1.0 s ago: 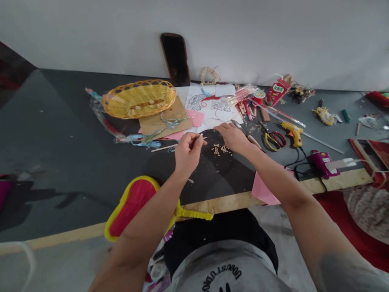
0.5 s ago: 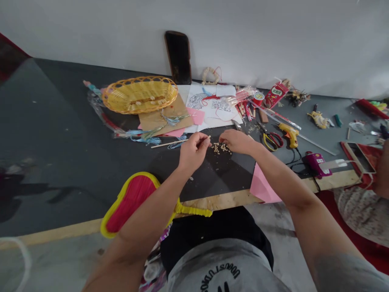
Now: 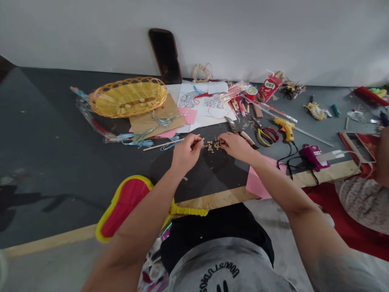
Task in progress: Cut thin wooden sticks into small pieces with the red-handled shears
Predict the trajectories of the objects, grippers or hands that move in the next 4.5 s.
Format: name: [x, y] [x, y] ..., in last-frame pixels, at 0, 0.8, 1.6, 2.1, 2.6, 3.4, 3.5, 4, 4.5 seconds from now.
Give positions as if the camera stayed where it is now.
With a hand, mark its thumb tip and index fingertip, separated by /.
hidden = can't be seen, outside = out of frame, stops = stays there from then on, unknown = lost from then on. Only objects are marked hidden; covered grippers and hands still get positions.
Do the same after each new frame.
red-handled shears: [241, 134] [245, 127] [236, 129] [233, 130] [244, 123] [229, 132] [233, 129] [220, 143] [217, 148]
short thin wooden stick: [201, 140] [201, 137] [197, 145] [210, 156] [209, 157] [204, 151] [203, 149] [197, 133] hidden
left hand: [202, 142]/[201, 143] [200, 140]/[200, 139] [210, 146]/[210, 149] [223, 160]/[223, 162] [222, 162]/[220, 166] [220, 157]/[214, 158] [220, 153]/[215, 153] [201, 134]/[201, 136] [202, 137]/[201, 138]
right hand: [222, 146]/[218, 142] [243, 131]/[245, 133] [237, 132]/[237, 139] [233, 139]/[229, 137] [239, 135]/[237, 135] [231, 140]/[232, 147] [238, 137]/[237, 142] [230, 153]/[221, 148] [226, 156]/[217, 152]

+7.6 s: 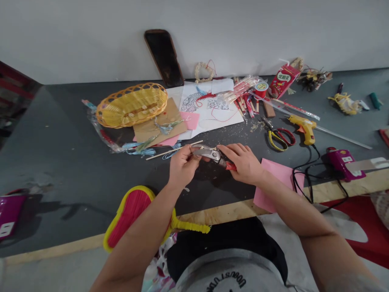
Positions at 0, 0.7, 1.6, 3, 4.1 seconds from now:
left hand: [203, 152]/[205, 157] [200, 151]/[204, 151] stops

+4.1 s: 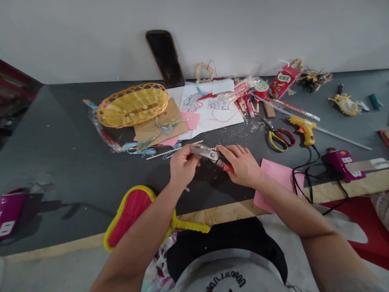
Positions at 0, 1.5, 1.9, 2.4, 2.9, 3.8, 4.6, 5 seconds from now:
left hand: [200, 151]/[202, 152] [205, 153]/[208, 161] [202, 151]/[205, 155] [206, 154]/[207, 155] [204, 153]/[207, 155] [206, 154]/[206, 156] [205, 153]/[207, 159] [208, 157]/[205, 162]

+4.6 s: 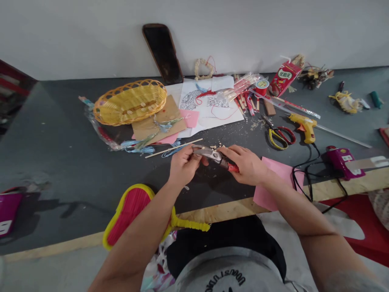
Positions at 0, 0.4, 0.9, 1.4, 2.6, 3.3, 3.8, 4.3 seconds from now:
red-handled shears: [222, 161] [223, 162] [222, 161] [222, 161] [222, 161] [223, 157] [244, 134] [241, 134]
left hand: [204, 151]/[206, 157] [208, 156]/[204, 160] [204, 151]/[205, 156] [203, 152]/[206, 159] [206, 153]/[204, 157] [206, 149]/[202, 155] [203, 146]/[200, 151] [200, 146]/[200, 152]
right hand: [231, 167]/[217, 150] [231, 167]/[216, 148] [230, 167]/[217, 151] [230, 166]/[216, 146] [229, 167]/[216, 146] [229, 162]/[219, 147] [241, 142]/[245, 126] [228, 99]/[219, 94]

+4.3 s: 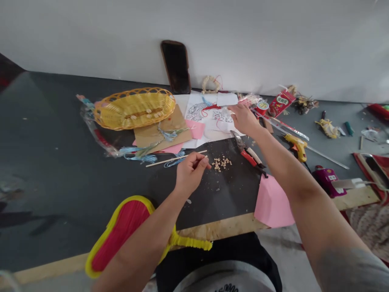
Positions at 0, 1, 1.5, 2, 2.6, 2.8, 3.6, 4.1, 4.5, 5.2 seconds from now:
red-handled shears: [247, 153] [247, 153] [247, 153] [247, 153] [246, 152] [244, 149] [257, 145] [227, 163] [225, 165] [228, 171]
short thin wooden stick: [205, 158] [200, 153] [198, 152] [203, 151] [206, 155] [205, 154] [206, 154] hidden hidden hidden
left hand: [208, 158]/[207, 164] [201, 152]/[200, 157] [201, 151]/[200, 156] [203, 151]/[202, 156] [207, 155]/[207, 158] [206, 156]/[206, 157] [210, 156]/[207, 156] [211, 158]/[208, 157] [212, 157]/[208, 157] [214, 162]/[211, 167]
right hand: [234, 115]/[225, 109] [207, 91]/[199, 89] [207, 96]/[200, 97] [230, 161]/[221, 158] [246, 158]/[247, 152] [246, 154]/[246, 154] [250, 153]/[245, 146] [232, 169]/[226, 166] [230, 170]/[224, 168] [232, 175]/[222, 159]

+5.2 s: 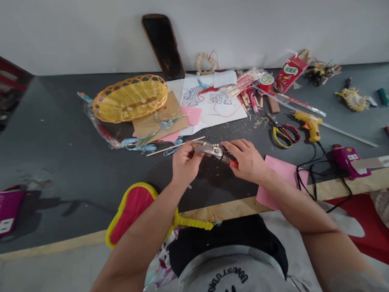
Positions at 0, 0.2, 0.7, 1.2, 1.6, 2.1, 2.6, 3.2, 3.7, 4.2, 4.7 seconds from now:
red-handled shears: [225, 157] [224, 157] [225, 156] [225, 156] [225, 156] [225, 157] [226, 156] [225, 156] [240, 133] [241, 135] [258, 122]
right hand: [231, 160]/[220, 145] [231, 160]/[221, 148] [234, 160]/[220, 142] [233, 160]/[221, 146] [234, 160]/[220, 141] [233, 161]/[221, 147] [234, 160]/[220, 141] [233, 158]/[223, 149] [237, 141]/[243, 125] [238, 141]/[243, 137] [249, 129]/[261, 135]

